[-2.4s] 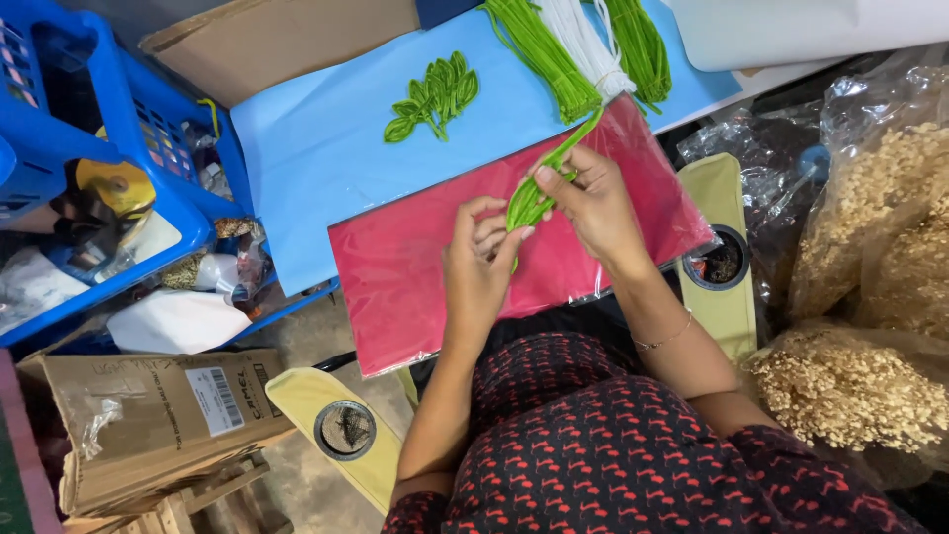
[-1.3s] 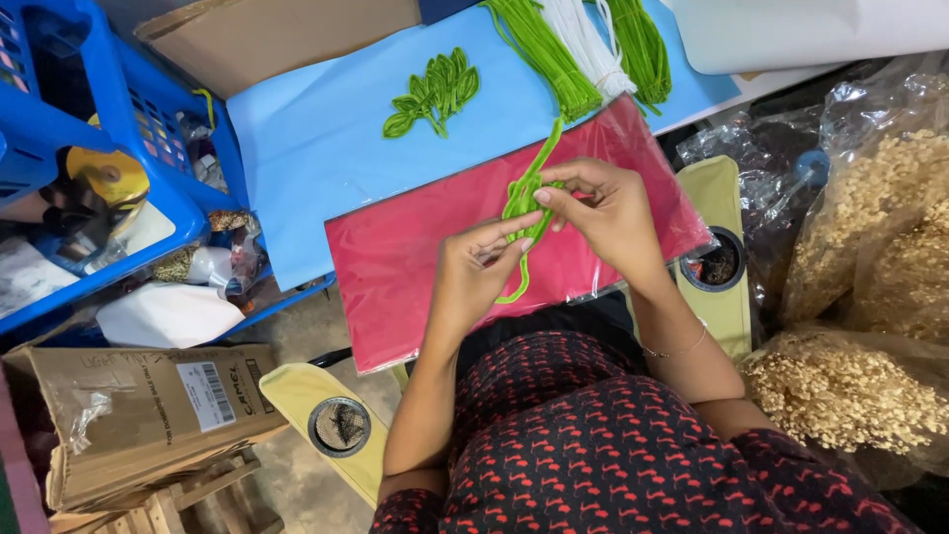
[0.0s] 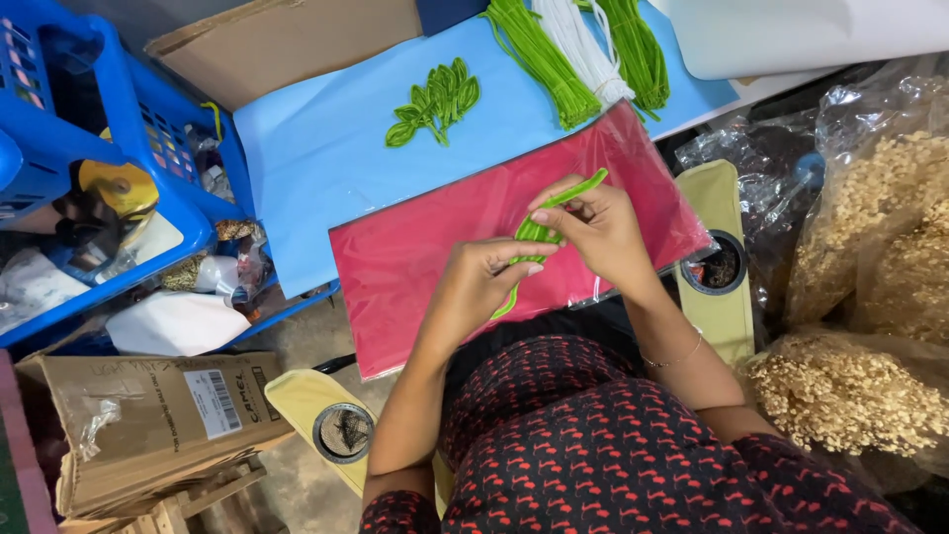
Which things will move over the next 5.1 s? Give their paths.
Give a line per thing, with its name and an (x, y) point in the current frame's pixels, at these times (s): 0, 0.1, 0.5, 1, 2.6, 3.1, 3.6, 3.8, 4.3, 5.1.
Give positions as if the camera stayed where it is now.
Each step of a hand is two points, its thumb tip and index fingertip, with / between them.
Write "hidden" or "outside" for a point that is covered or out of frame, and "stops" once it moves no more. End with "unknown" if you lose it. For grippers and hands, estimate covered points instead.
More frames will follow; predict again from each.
green pipe cleaner leaf: (535, 233) (535, 233) (538, 235) (535, 237) (505, 209) (509, 211) (507, 209) (502, 206) (535, 229) (545, 251)
left hand: (543, 266)/(560, 243) (542, 268)/(559, 243) (540, 279)/(559, 255) (532, 287)/(550, 266) (529, 249)/(520, 209) (529, 253)/(521, 214) (528, 253)/(522, 212) (527, 252)/(521, 212) (556, 267)/(561, 231) (543, 293)/(567, 270)

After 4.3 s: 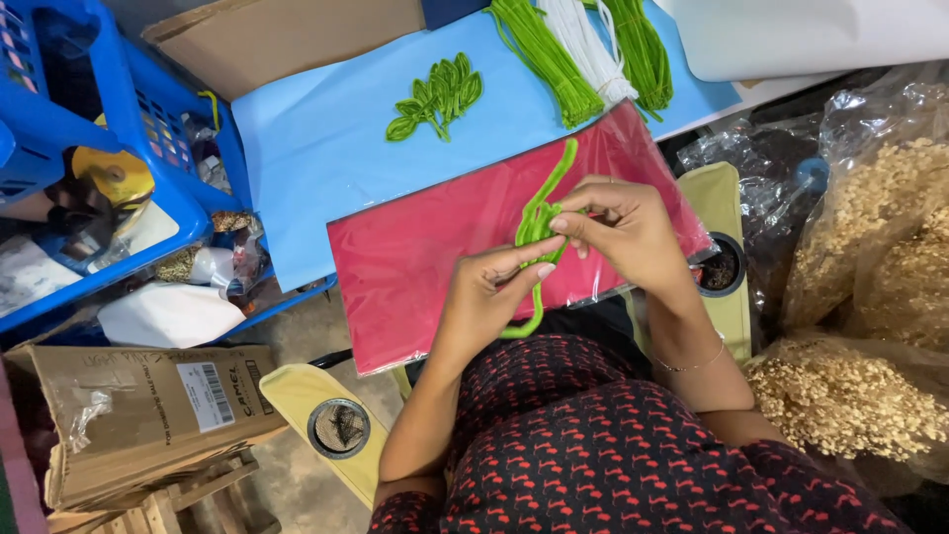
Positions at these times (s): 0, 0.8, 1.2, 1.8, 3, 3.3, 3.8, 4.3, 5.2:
green pipe cleaner leaf: (538, 227) (548, 250) (526, 222) (486, 184) (535, 240) (520, 216) (515, 216) (522, 218) (531, 218)
left hand: (560, 266)/(566, 230) (545, 292)/(570, 269) (537, 271)/(547, 227) (525, 229)/(517, 181) (543, 290)/(553, 246) (535, 266)/(532, 219) (539, 255)/(539, 216) (538, 267)/(543, 228) (540, 265)/(550, 239)
right hand: (555, 224)/(553, 211) (540, 229)/(550, 242) (547, 214)/(548, 191) (535, 230)/(528, 212) (574, 229)/(574, 222) (570, 217)/(569, 164) (549, 214)/(542, 206) (551, 204)/(549, 201) (537, 224)/(526, 190)

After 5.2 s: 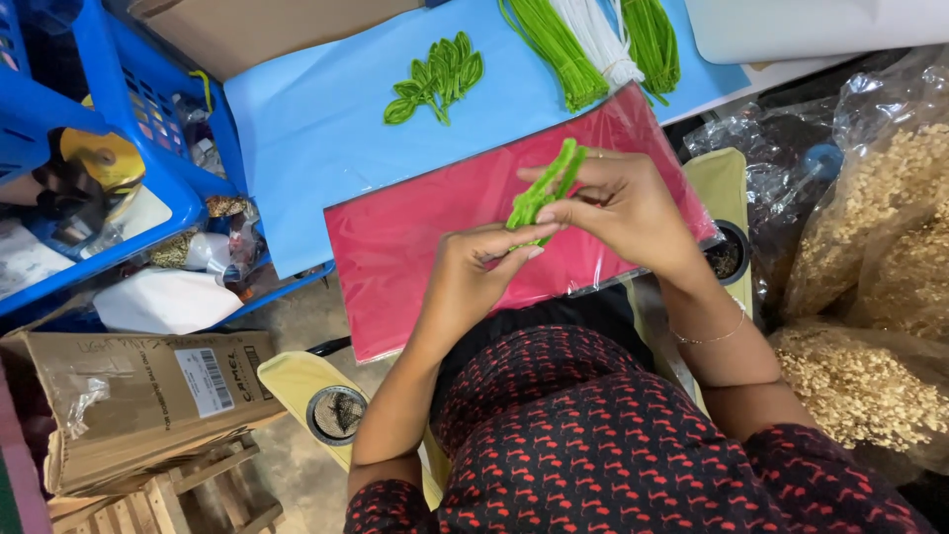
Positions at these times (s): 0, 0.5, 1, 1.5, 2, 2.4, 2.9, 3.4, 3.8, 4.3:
green pipe cleaner leaf: (534, 205) (541, 218) (541, 208) (541, 201) (533, 192) (535, 183) (542, 174) (540, 182) (537, 188) (530, 188)
left hand: (543, 253)/(554, 227) (543, 265)/(558, 233) (530, 197)/(518, 190) (530, 191)/(534, 178) (543, 207)/(528, 171) (534, 185)/(540, 164) (525, 181)/(538, 147) (529, 171)/(539, 164) (530, 168)/(529, 159) (538, 206)/(528, 154)
right hand: (540, 212)/(529, 175) (530, 217)/(523, 201) (540, 186)/(538, 169) (537, 191)/(541, 168) (542, 175)/(546, 165) (541, 167)/(545, 157) (556, 154)/(557, 148) (547, 164)/(550, 156) (540, 170)/(545, 165) (543, 171)/(544, 165)

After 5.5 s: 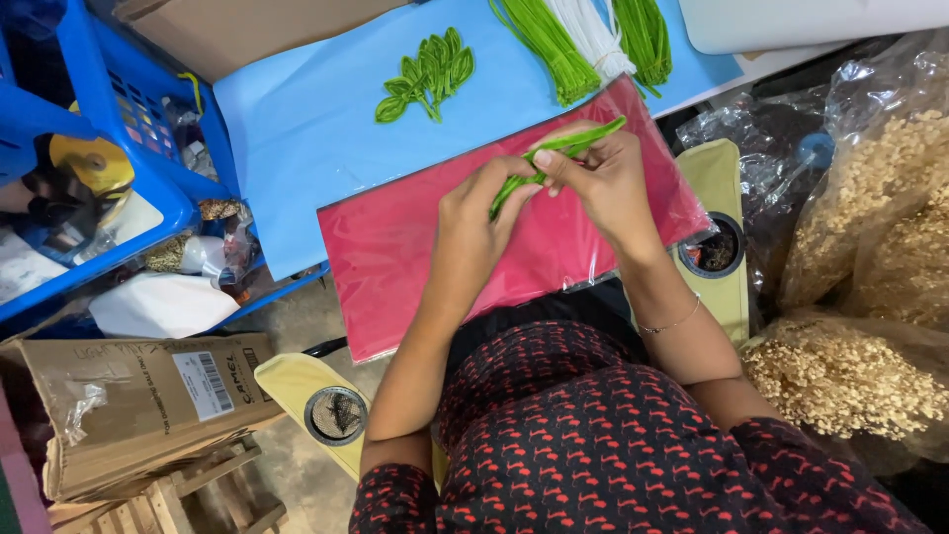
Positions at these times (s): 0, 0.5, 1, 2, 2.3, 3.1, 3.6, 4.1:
green pipe cleaner leaf: (528, 169) (524, 155) (528, 151) (526, 184) (529, 180) (530, 167) (521, 199) (529, 170)
left hand: (544, 186)/(538, 169) (535, 171)/(531, 159) (534, 164)/(527, 146) (535, 196)/(541, 179) (542, 196)/(542, 182) (531, 163)/(538, 150) (520, 196)/(535, 183) (540, 183)/(541, 151)
right hand: (535, 152)/(538, 141) (536, 152)/(536, 131) (542, 150)/(552, 122) (540, 170)/(541, 161) (541, 165)/(546, 156) (537, 154)/(539, 150) (534, 181)/(528, 186) (546, 156)/(546, 149)

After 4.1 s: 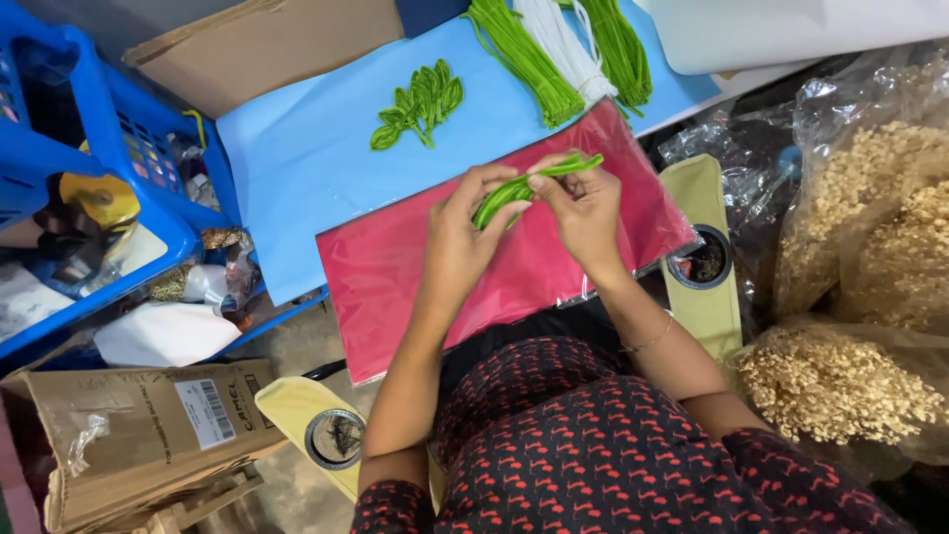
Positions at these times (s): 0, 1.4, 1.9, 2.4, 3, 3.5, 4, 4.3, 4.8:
green pipe cleaner leaf: (515, 191) (514, 206) (537, 230) (499, 200) (484, 176) (493, 197) (492, 218) (500, 239) (506, 218)
left hand: (525, 203)/(524, 173) (523, 207)/(517, 190) (543, 235)/(538, 229) (499, 190)/(488, 198) (483, 183)/(479, 177) (488, 200)/(491, 204) (494, 214)/(494, 210) (504, 232)/(502, 219) (512, 217)/(506, 200)
right hand: (531, 178)/(530, 172) (536, 198)/(543, 183) (583, 186)/(557, 202) (507, 157)/(501, 167) (500, 181)/(503, 170) (509, 197)/(520, 183) (511, 208)/(514, 206) (522, 221)/(521, 227) (527, 205)/(526, 204)

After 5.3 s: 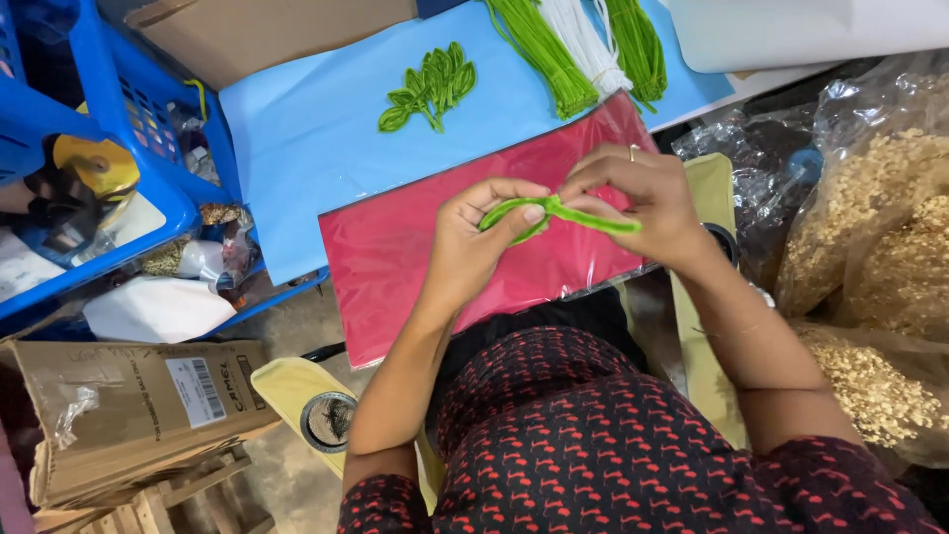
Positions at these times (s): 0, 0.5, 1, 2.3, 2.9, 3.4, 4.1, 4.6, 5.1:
green pipe cleaner leaf: (535, 208) (555, 221) (537, 195) (494, 164) (511, 200) (509, 201) (519, 215) (532, 190) (544, 209)
left hand: (543, 206)/(541, 184) (561, 214)/(569, 200) (544, 197)/(546, 187) (492, 173)/(492, 160) (505, 199)/(508, 189) (515, 203)/(512, 189) (523, 216)/(525, 202) (527, 188)/(528, 173) (540, 204)/(545, 190)
right hand: (556, 202)/(561, 201) (589, 186)/(574, 196) (575, 132)/(565, 129) (511, 177)/(516, 181) (520, 197)/(520, 196) (527, 200)/(529, 193) (536, 210)/(540, 208) (548, 183)/(548, 180) (550, 196)/(552, 193)

